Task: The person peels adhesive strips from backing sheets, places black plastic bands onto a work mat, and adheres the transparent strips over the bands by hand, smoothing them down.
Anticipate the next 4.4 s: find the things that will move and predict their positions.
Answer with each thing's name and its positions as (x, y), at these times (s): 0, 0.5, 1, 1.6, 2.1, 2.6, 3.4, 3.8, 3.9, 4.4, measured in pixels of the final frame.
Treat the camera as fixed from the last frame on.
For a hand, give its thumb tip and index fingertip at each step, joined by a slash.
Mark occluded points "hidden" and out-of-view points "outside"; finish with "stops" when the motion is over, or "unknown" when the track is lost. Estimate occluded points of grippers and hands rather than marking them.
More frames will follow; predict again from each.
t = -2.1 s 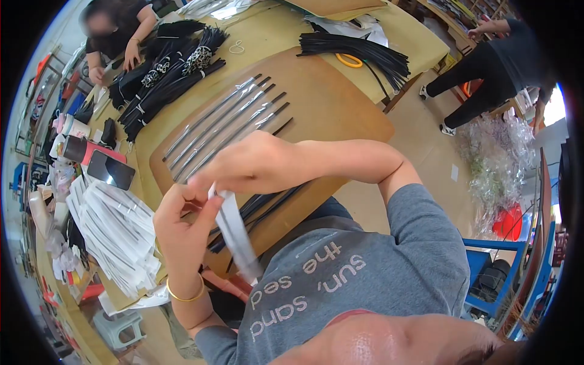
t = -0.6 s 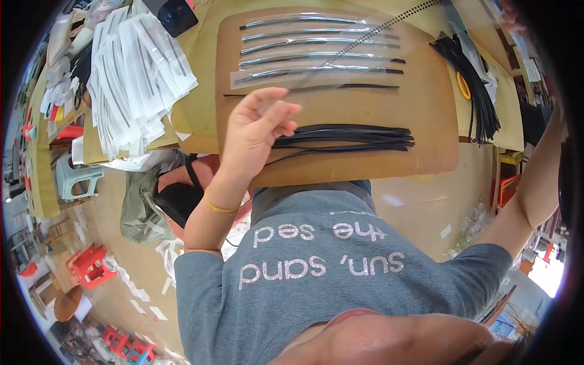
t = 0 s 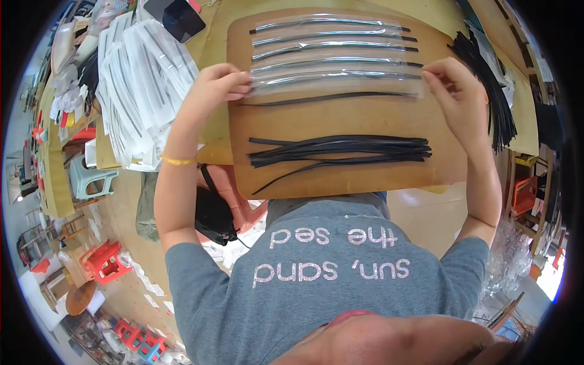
clear adhesive strip: (336, 84) (330, 128) (344, 121) (338, 95) (336, 95) stops
black plastic band: (330, 96) (329, 100) (334, 100) (325, 107) stops
left hand: (244, 73)/(246, 81) (251, 126)/(245, 126) (268, 124)/(265, 122) (259, 97)/(257, 100) (261, 97)/(255, 102) (261, 98)/(254, 102) (264, 96)/(258, 98) (261, 97)/(255, 98) (262, 97)/(255, 99) (262, 95)/(257, 94)
right hand: (427, 72)/(428, 69) (410, 117)/(412, 117) (418, 108)/(410, 93) (410, 85)/(411, 85) (405, 84)/(403, 82) (402, 86)/(401, 83) (376, 112)/(353, 87) (348, 143)/(326, 99) stops

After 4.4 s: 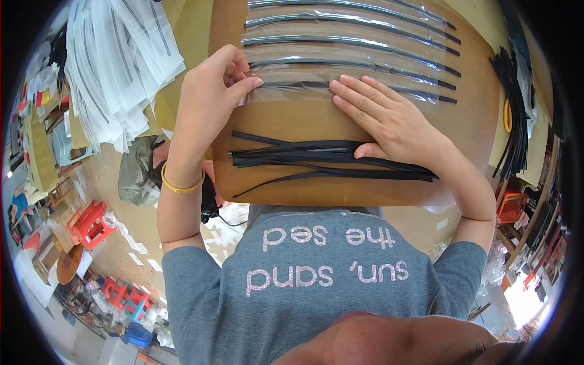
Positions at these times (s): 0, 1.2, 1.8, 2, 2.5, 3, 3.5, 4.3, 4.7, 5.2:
clear adhesive strip: (347, 87) (356, 60) stops
black plastic band: hidden (341, 113) (339, 73) stops
clear adhesive strip: hidden hidden hidden hidden (162, 139) (347, 237) (340, 277) (341, 264) (459, 164) (451, 52)
white backing sheet: hidden hidden hidden hidden (162, 139) (347, 237) (340, 277) (307, 217) (218, 210) hidden
left hand: (253, 77)/(247, 75) (283, 129)/(284, 120) (165, 32)/(155, 35) (115, 34)/(98, 51) (137, 158)/(128, 160) (323, 193)/(330, 173) (352, 204)/(360, 190) (294, 181)/(288, 170) (178, 218)/(172, 212) (437, 157)/(483, 55)
right hand: (354, 159)/(337, 94) (398, 137)/(399, 130) (404, 91)/(404, 87) (403, 92)/(402, 86) (375, 90)/(354, 56) (427, 206)/(426, 184) (400, 266)/(414, 257) (421, 294)/(433, 304) unknown

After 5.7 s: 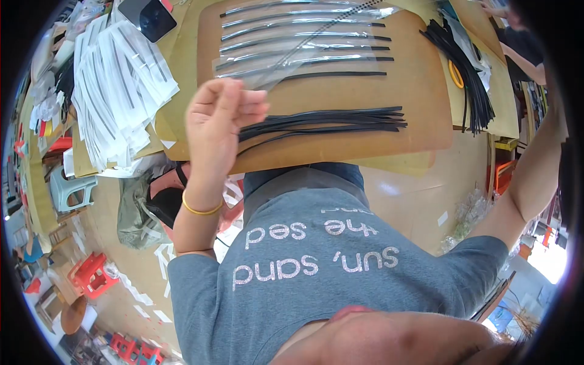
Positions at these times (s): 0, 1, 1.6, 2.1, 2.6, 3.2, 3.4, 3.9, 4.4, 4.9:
black plastic band: (306, 76) (322, 76) (310, 83) (312, 83) (307, 89) stops
clear adhesive strip: (315, 35) (325, 97) (319, 97) (322, 90) (318, 75) (319, 74) (314, 75) (312, 75) (300, 75) (296, 76)
left hand: (234, 91)/(241, 83) (245, 98)/(241, 101) (246, 101)/(246, 98) (241, 97)/(240, 89) (230, 84)/(227, 91) (232, 80)/(228, 87) stops
right hand: (514, 54)/(514, 51) (399, 86)/(397, 83) (402, 85)/(403, 83) (393, 77)/(393, 74) (380, 67)/(383, 67) (379, 68)/(384, 68) (378, 70)/(380, 63) (373, 81)/(346, 70) (335, 101)/(311, 77) (306, 123)/(279, 84)

